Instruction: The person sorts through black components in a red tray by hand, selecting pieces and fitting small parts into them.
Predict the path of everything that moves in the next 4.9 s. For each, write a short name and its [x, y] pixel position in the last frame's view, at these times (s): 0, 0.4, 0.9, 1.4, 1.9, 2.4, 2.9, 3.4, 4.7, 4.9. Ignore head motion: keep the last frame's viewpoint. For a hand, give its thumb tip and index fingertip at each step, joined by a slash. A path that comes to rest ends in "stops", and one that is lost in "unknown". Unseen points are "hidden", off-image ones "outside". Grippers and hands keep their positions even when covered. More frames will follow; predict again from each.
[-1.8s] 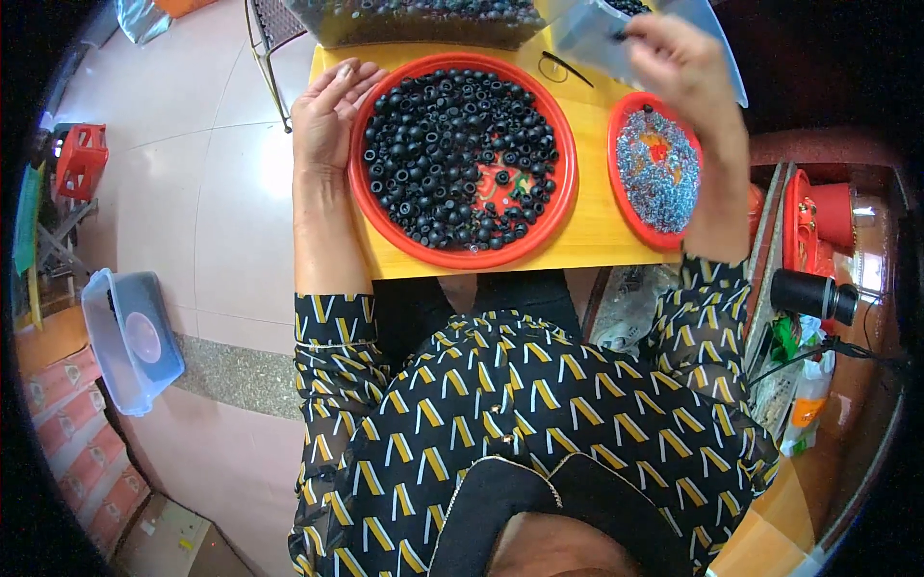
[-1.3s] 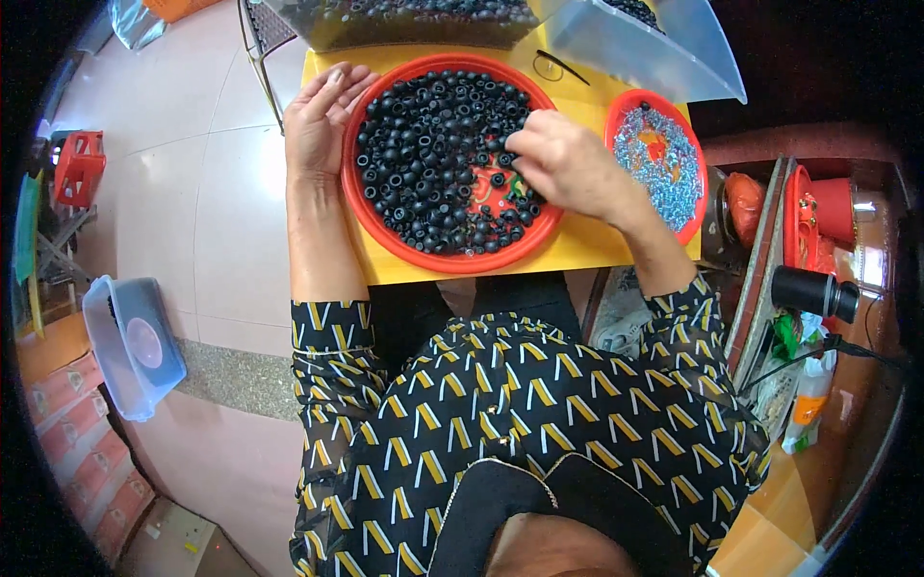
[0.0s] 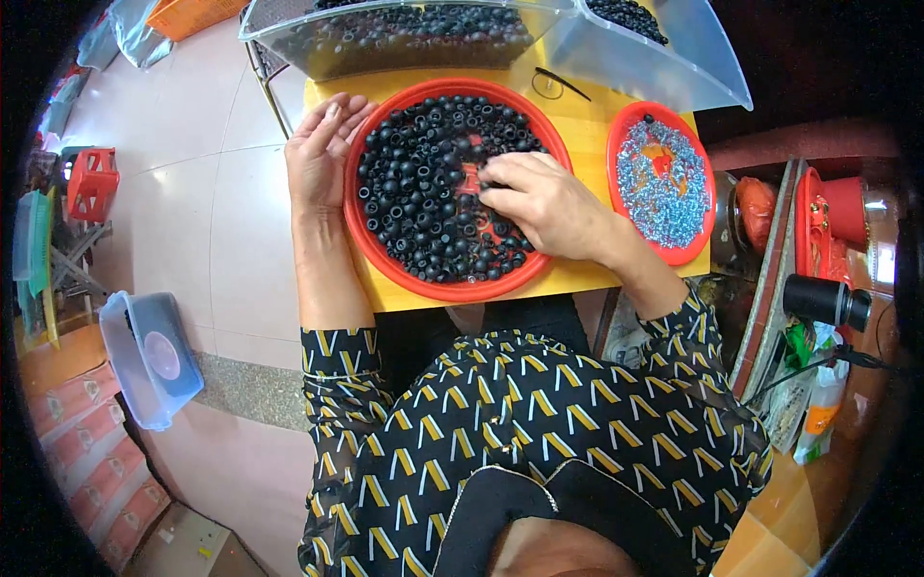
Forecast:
black plastic bead: hidden hidden hidden hidden hidden hidden [491, 166] [462, 186] stops
right hand: [511, 209]/[490, 193] [523, 163]/[513, 155] [524, 184]/[517, 174] [510, 167]/[502, 153] [493, 152]/[487, 139] [551, 130]/[530, 125] [495, 173]/[490, 163] [476, 193]/[473, 185] [467, 181]/[462, 180] [466, 185]/[471, 177]

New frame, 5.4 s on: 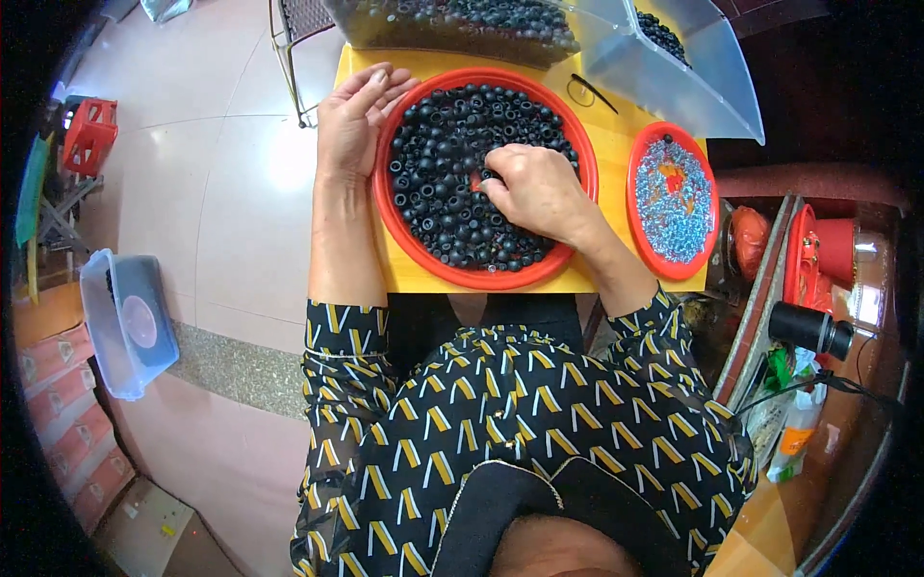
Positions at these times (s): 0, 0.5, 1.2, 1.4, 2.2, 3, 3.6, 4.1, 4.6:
black plastic bead: hidden hidden hidden hidden [499, 107] [707, 25] hidden hidden hidden
right hand: [489, 181]/[497, 170] [683, 5]/outside [520, 156]/[499, 140] [491, 111]/[474, 98] [505, 112]/[503, 104] [679, 16]/[681, 5] [531, 96]/[520, 88] [529, 100]/[524, 94] [478, 130]/[454, 118]

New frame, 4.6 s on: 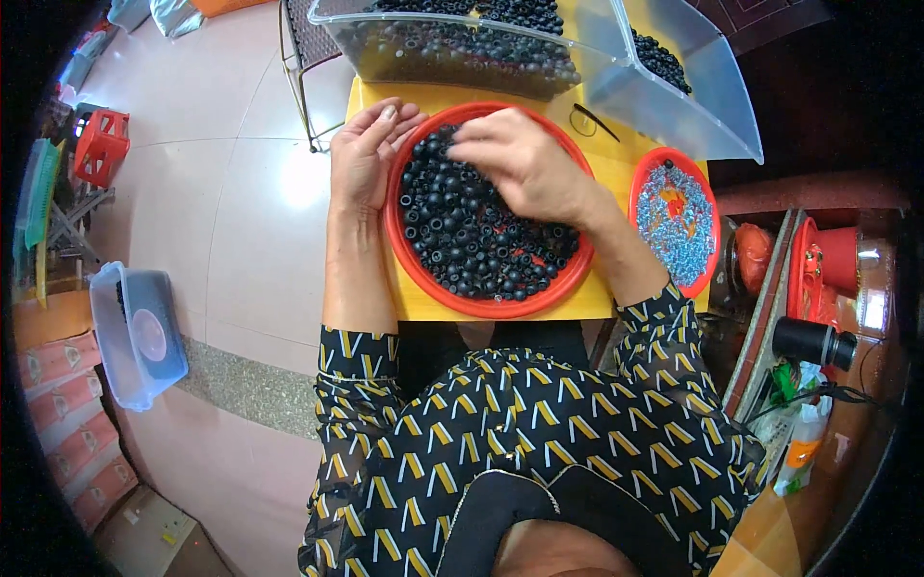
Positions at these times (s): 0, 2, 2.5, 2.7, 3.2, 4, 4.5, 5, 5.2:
black plastic bead: hidden hidden hidden hidden hidden hidden hidden [506, 237] [484, 241]
right hand: [485, 164]/[463, 153] [475, 263]/[454, 248] [551, 224]/[544, 213] [521, 200]/[519, 190] [510, 188]/[507, 183] [502, 251]/[490, 241] [493, 250]/[498, 246] [522, 232]/[496, 225] [450, 258]/[458, 248]

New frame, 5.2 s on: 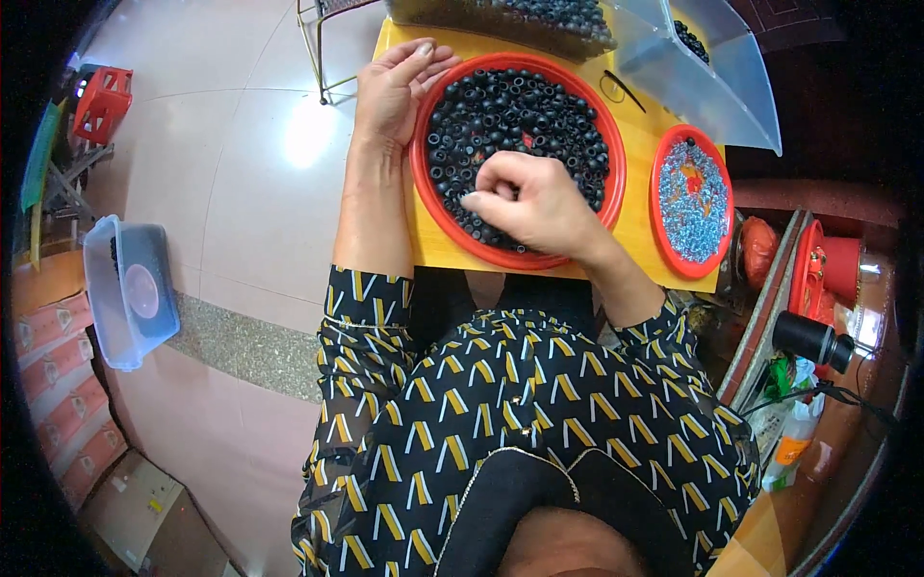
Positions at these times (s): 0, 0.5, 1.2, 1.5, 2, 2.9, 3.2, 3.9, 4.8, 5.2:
right hand: [475, 203]/[483, 194] [487, 192]/[496, 180] [619, 121]/[616, 108] [519, 261]/[495, 256] [568, 192]/[565, 173] [563, 209]/[545, 195] [549, 183]/[534, 167] [469, 149]/[460, 138] [495, 143]/[490, 141] [493, 143]/[490, 138]

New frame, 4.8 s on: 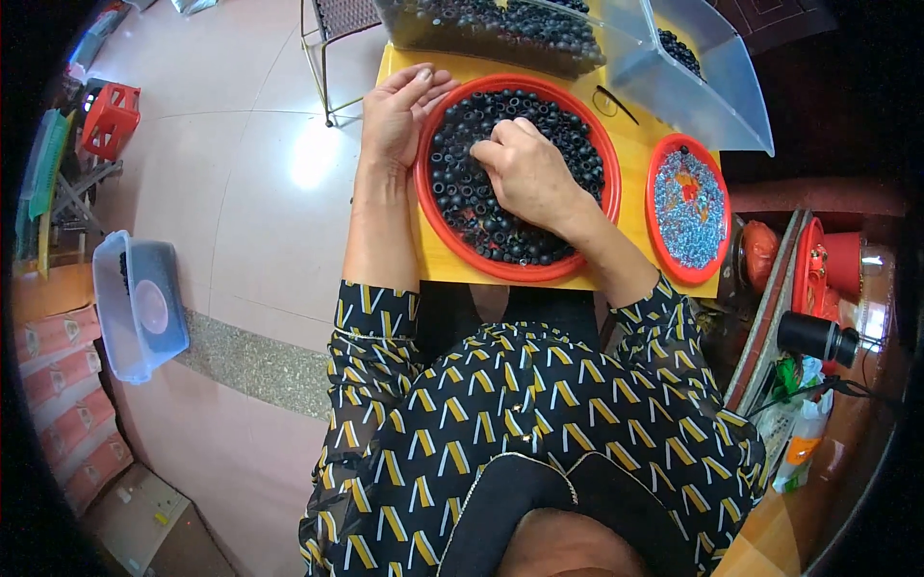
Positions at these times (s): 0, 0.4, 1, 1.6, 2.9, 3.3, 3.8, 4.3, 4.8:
black plastic bead: hidden [480, 165] [512, 173] hidden [541, 166] hidden hidden hidden hidden
black plastic bead: hidden hidden hidden hidden hidden hidden hidden [455, 123] [478, 124]
right hand: [492, 162]/[488, 161] [490, 162]/[487, 158] [509, 153]/[494, 148] [476, 159]/[475, 158] [555, 167]/[548, 159] [705, 44]/[709, 36] [457, 182]/[453, 145] [471, 127]/[472, 119] [492, 133]/[482, 128]

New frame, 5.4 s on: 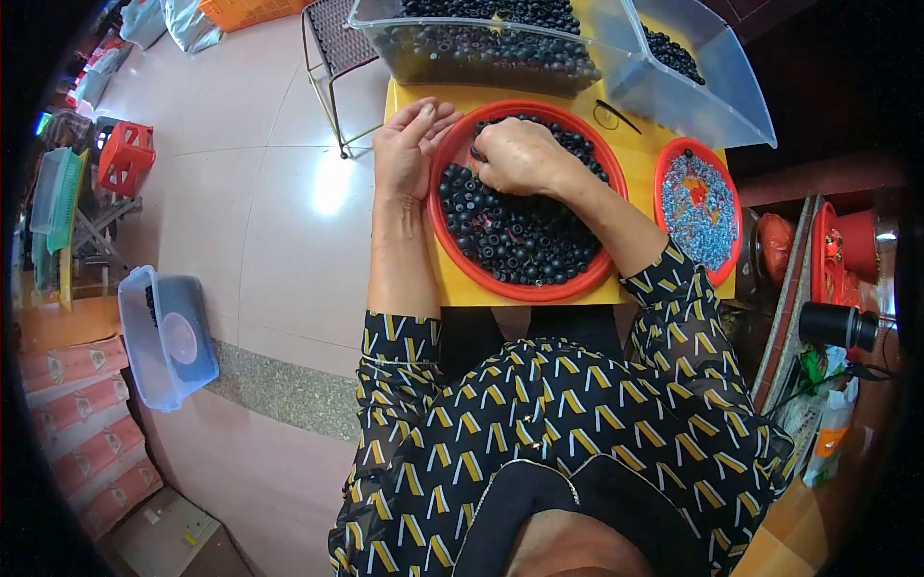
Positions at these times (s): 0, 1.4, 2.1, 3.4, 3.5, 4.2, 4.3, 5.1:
black plastic bead: [478, 154] [536, 106] hidden hidden hidden hidden hidden hidden
right hand: [485, 164]/[496, 159] [541, 111]/[546, 97] [491, 164]/[472, 157] [723, 63]/[725, 42] [728, 63]/[730, 43] [552, 158]/[540, 151] [548, 145]/[537, 134] [506, 154]/[482, 144]

